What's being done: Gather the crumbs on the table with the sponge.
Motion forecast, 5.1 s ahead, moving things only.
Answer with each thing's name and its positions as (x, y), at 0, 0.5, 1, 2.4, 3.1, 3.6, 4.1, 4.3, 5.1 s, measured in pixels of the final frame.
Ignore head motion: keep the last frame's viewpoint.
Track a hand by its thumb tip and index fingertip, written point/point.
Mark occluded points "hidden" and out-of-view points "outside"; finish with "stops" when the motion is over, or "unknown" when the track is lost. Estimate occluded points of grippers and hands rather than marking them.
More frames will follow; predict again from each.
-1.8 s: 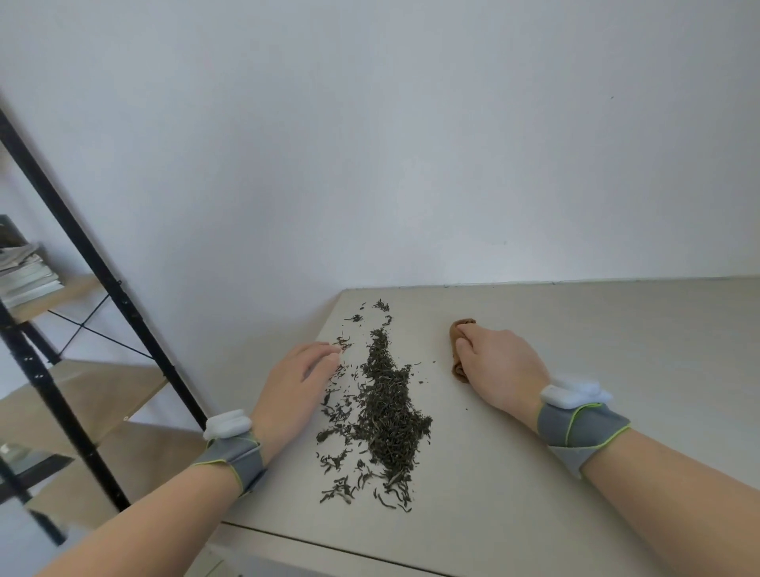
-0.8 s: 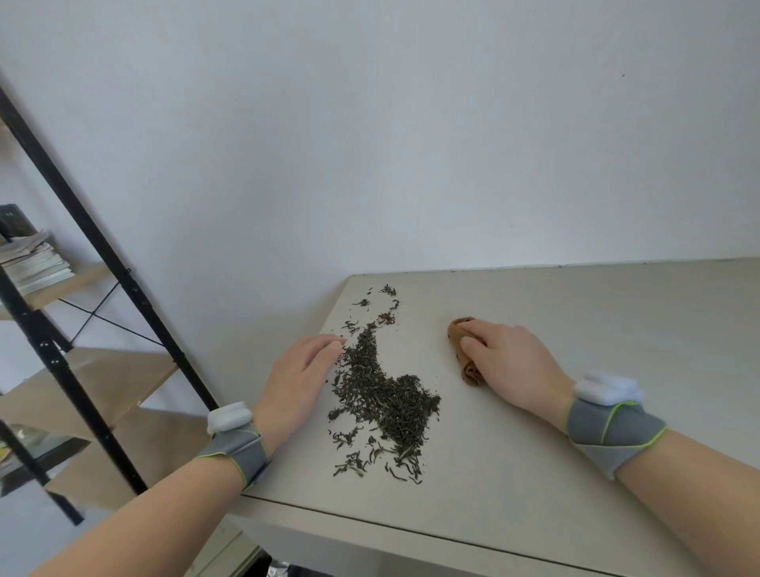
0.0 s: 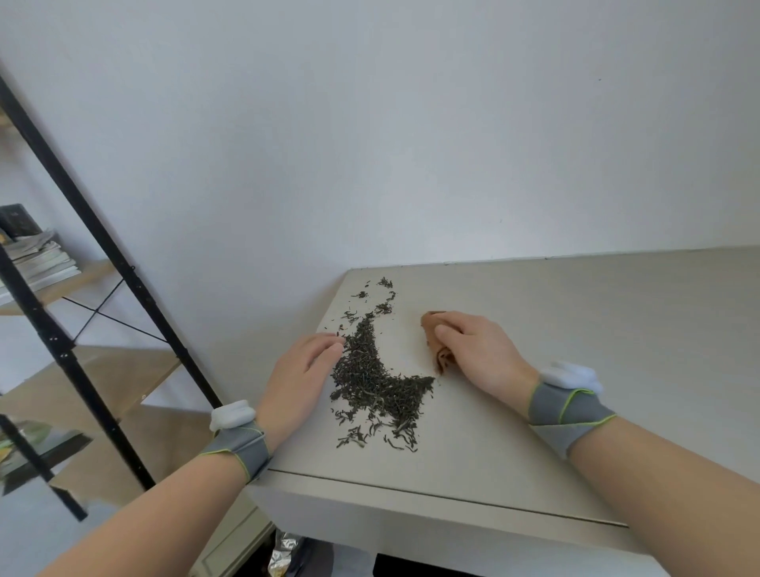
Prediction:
brown cloth sponge: (436, 340) (398, 367) (399, 366) (429, 416) (341, 409) (414, 329) (389, 320) (426, 302) (381, 300)
pile of dark tea-leaf crumbs: (375, 381) (365, 386) (348, 390) (348, 390) (326, 385) (326, 379) stops
left hand: (338, 345)/(349, 342) (328, 349)/(344, 346) (330, 352)/(344, 349) (320, 360)/(335, 357) (307, 350)/(326, 349) (315, 320)/(334, 319) (314, 310)/(335, 310) (317, 305)/(336, 305) (322, 300)/(342, 301)
right hand: (439, 328)/(425, 332) (402, 362)/(402, 364) (405, 353)/(394, 360) (437, 393)/(429, 392) (348, 391)/(347, 394) (419, 327)/(425, 321) (394, 307)/(389, 313) (431, 290)/(430, 299) (385, 288)/(382, 297)

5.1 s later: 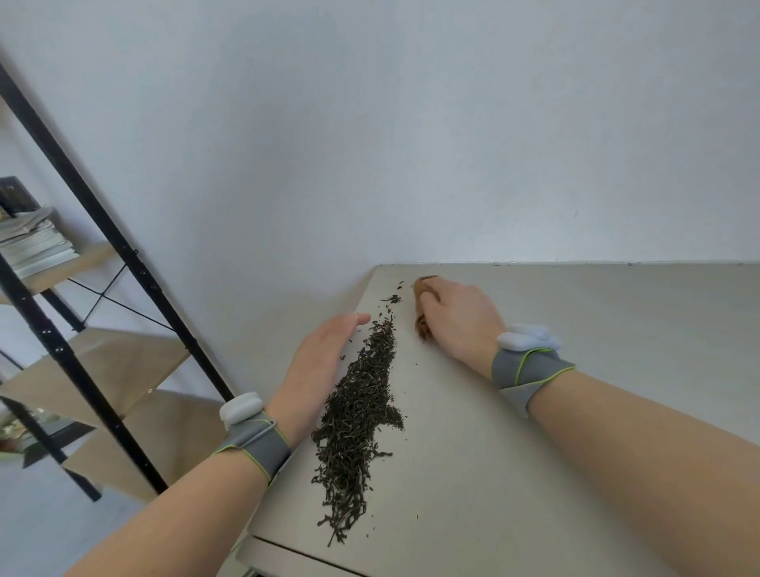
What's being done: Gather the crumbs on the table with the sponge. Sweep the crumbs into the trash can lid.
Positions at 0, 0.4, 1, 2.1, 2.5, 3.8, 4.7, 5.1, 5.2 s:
brown cloth sponge: (422, 309) (447, 276) (417, 291) (140, 468) (102, 546) (193, 544) (129, 433) (259, 338) (297, 319)
beige plastic trash can lid: (235, 564) (235, 564) (235, 564) (235, 564) (235, 564) (223, 531) (145, 442) (222, 376) (227, 368)
left hand: (352, 315)/(375, 312) (349, 314)/(374, 314) (347, 315)/(368, 314) (149, 486)/(187, 461) (133, 556)/(152, 568) outside (176, 511)/(178, 483) (255, 449)/(259, 430) (262, 440)/(264, 421)
right hand: (428, 296)/(423, 306) (456, 269)/(454, 279) (425, 284)/(421, 296) (139, 474)/(143, 421) (95, 550)/(103, 498) (190, 544)/(197, 517) (128, 443)/(138, 410) (256, 341)/(258, 315) (295, 319)/(295, 297)

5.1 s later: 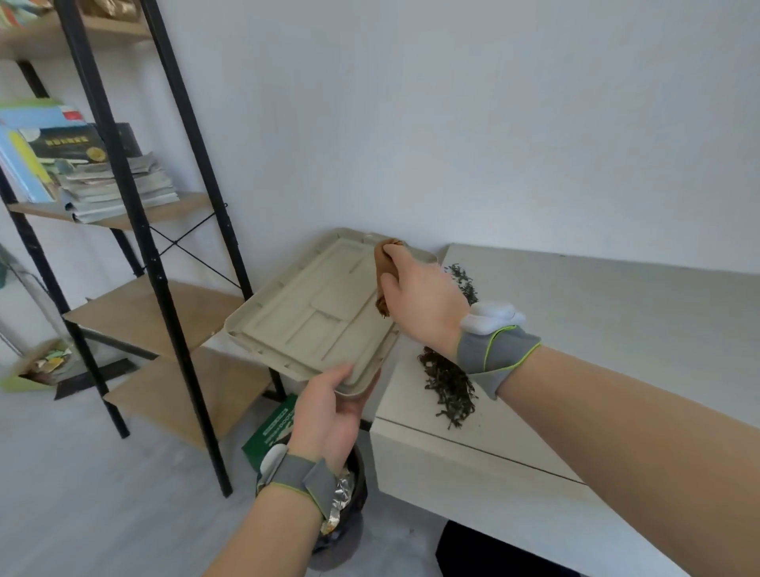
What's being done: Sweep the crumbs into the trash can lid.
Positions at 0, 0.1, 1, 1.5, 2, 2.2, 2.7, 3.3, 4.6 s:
brown cloth sponge: (385, 272) (415, 263) (493, 275) (489, 278) (459, 262) (419, 275) (501, 290) (414, 283) (432, 290)
beige plastic trash can lid: (327, 309) (339, 300) (402, 279) (400, 281) (391, 279) (389, 277) (402, 288) (395, 289) (402, 291)
pile of dark tea-leaf crumbs: (450, 372) (450, 372) (450, 372) (450, 372) (444, 353) (441, 363) (443, 357) (440, 364) (436, 363)
left hand: (355, 370)/(352, 359) (362, 364)/(356, 353) (377, 360)/(385, 361) (377, 359)/(374, 356) (382, 362)/(384, 365) (385, 362)/(391, 368) stops
right hand: (387, 273)/(383, 256) (418, 261)/(413, 247) (501, 274)/(501, 277) (494, 276)/(497, 281) (469, 272)/(472, 279) (431, 265)/(425, 272) (511, 283)/(512, 296) (426, 273)/(415, 286) (443, 284)/(436, 285)

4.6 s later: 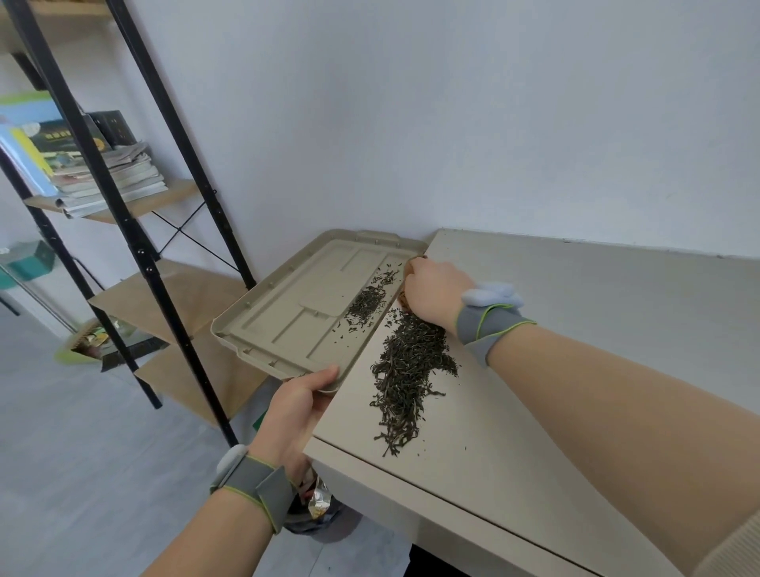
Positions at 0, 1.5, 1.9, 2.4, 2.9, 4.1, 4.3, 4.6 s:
brown cloth sponge: (407, 283) (421, 300) (368, 312) (419, 326) (364, 422) (415, 309) (369, 299) (435, 287)
beige plastic trash can lid: (321, 306) (315, 313) (315, 310) (313, 318) stops
pile of dark tea-leaf crumbs: (407, 364) (399, 382) (400, 383) (397, 380) (393, 359) (373, 322) (339, 335) (353, 326)
left hand: (344, 372)/(355, 373) (339, 383)/(347, 388) (341, 383)/(352, 384) (334, 390)/(340, 391) (335, 388)/(344, 392) (339, 381)/(343, 383) stops
right hand: (418, 277)/(413, 277) (430, 289)/(421, 305) (377, 292)/(378, 301) (434, 316)/(419, 280) (383, 433)/(368, 421) (413, 333)/(418, 318) (364, 324)/(363, 323) (444, 278)/(435, 285)

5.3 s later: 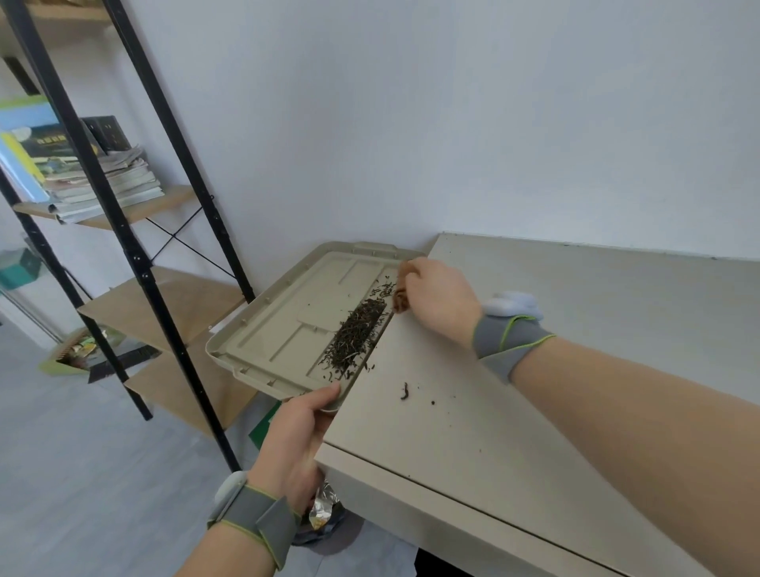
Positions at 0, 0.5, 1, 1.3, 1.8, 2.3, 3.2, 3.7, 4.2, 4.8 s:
brown cloth sponge: (403, 289) (536, 321) (417, 313) (622, 308) (359, 328) (492, 419) (479, 313) (361, 328) (339, 311) (379, 303)
beige plastic trash can lid: (316, 320) (311, 322) (317, 324) (312, 322) (311, 320) (308, 323) (311, 324) (303, 327) (298, 336) (306, 356)
pile of dark tea-leaf crumbs: (355, 333) (352, 331) (355, 333) (351, 330) (337, 341) (352, 330) (351, 330) (341, 340) (358, 349) (379, 348)
left hand: (345, 390)/(355, 388) (345, 390)/(354, 388) (347, 391)/(354, 391) (346, 391)/(353, 389) (342, 390)/(344, 389) (341, 392)/(345, 389) (341, 389)/(351, 387) (340, 391)/(349, 389) (340, 393)/(341, 384) (348, 400)/(335, 380)
right hand: (413, 278)/(396, 282) (545, 323)/(554, 317) (432, 307)/(419, 311) (638, 306)/(635, 310) (373, 334)/(370, 331) (494, 422)/(495, 401) (494, 307)/(479, 317) (366, 341)/(370, 338) (339, 296)/(339, 308) (367, 294)/(386, 298)

